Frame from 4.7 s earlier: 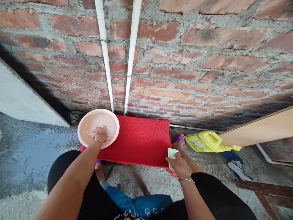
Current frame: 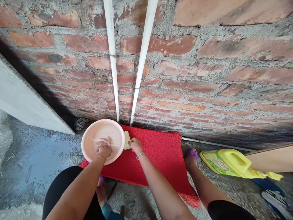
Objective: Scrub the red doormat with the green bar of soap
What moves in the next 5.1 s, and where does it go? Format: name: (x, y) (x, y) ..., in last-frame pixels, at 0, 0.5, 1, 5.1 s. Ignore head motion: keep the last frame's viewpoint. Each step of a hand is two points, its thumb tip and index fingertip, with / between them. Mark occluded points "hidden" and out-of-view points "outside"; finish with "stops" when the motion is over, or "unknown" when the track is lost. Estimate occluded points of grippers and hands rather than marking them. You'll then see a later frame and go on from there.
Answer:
light green soap-shaped scrub brush: (127, 140) (178, 150) (139, 135) (144, 157)
right hand: (127, 141)/(129, 142) (178, 152)/(181, 154) (140, 137)/(141, 139) (146, 161)/(148, 162)

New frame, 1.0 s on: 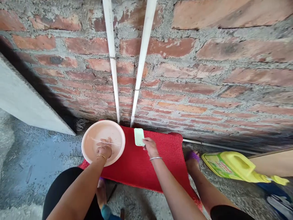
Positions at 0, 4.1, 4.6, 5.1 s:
light green soap-shaped scrub brush: (139, 137) (144, 159) (182, 170) (121, 172)
right hand: (140, 139)/(142, 140) (146, 163)/(148, 164) (175, 167)/(178, 170) (122, 173)/(127, 176)

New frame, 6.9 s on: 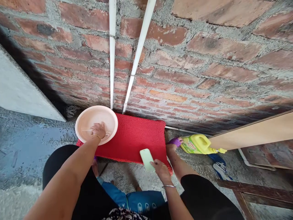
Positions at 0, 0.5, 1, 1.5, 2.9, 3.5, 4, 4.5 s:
light green soap-shaped scrub brush: (147, 159) (133, 147) (131, 143) (165, 146) (134, 131) (146, 132) (145, 128) (133, 124)
right hand: (150, 162)/(152, 167) (134, 149)/(138, 154) (131, 145)/(134, 148) (164, 149)/(167, 153) (135, 132)/(137, 136) (147, 136)/(149, 137) (145, 131)/(149, 134) (134, 127)/(137, 129)

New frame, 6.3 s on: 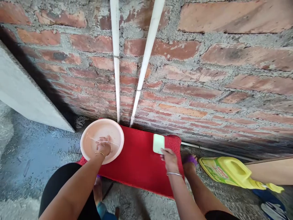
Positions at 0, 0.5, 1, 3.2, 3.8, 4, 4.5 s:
light green soap-shaped scrub brush: (159, 144) (133, 143) hidden (167, 188) (122, 188) (115, 189) (164, 203)
right hand: (159, 146)/(162, 149) (139, 144)/(140, 144) unknown

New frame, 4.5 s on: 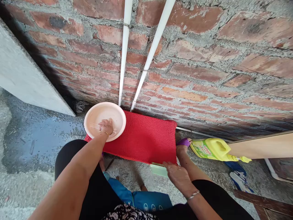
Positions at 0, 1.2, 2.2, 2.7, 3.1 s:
light green soap-shaped scrub brush: (159, 170) (181, 165) (142, 137) (168, 144) (127, 129)
right hand: (167, 167)/(162, 167) (185, 170)/(188, 172) (145, 139)/(145, 139) (167, 148)/(170, 151) (127, 133)/(131, 134)

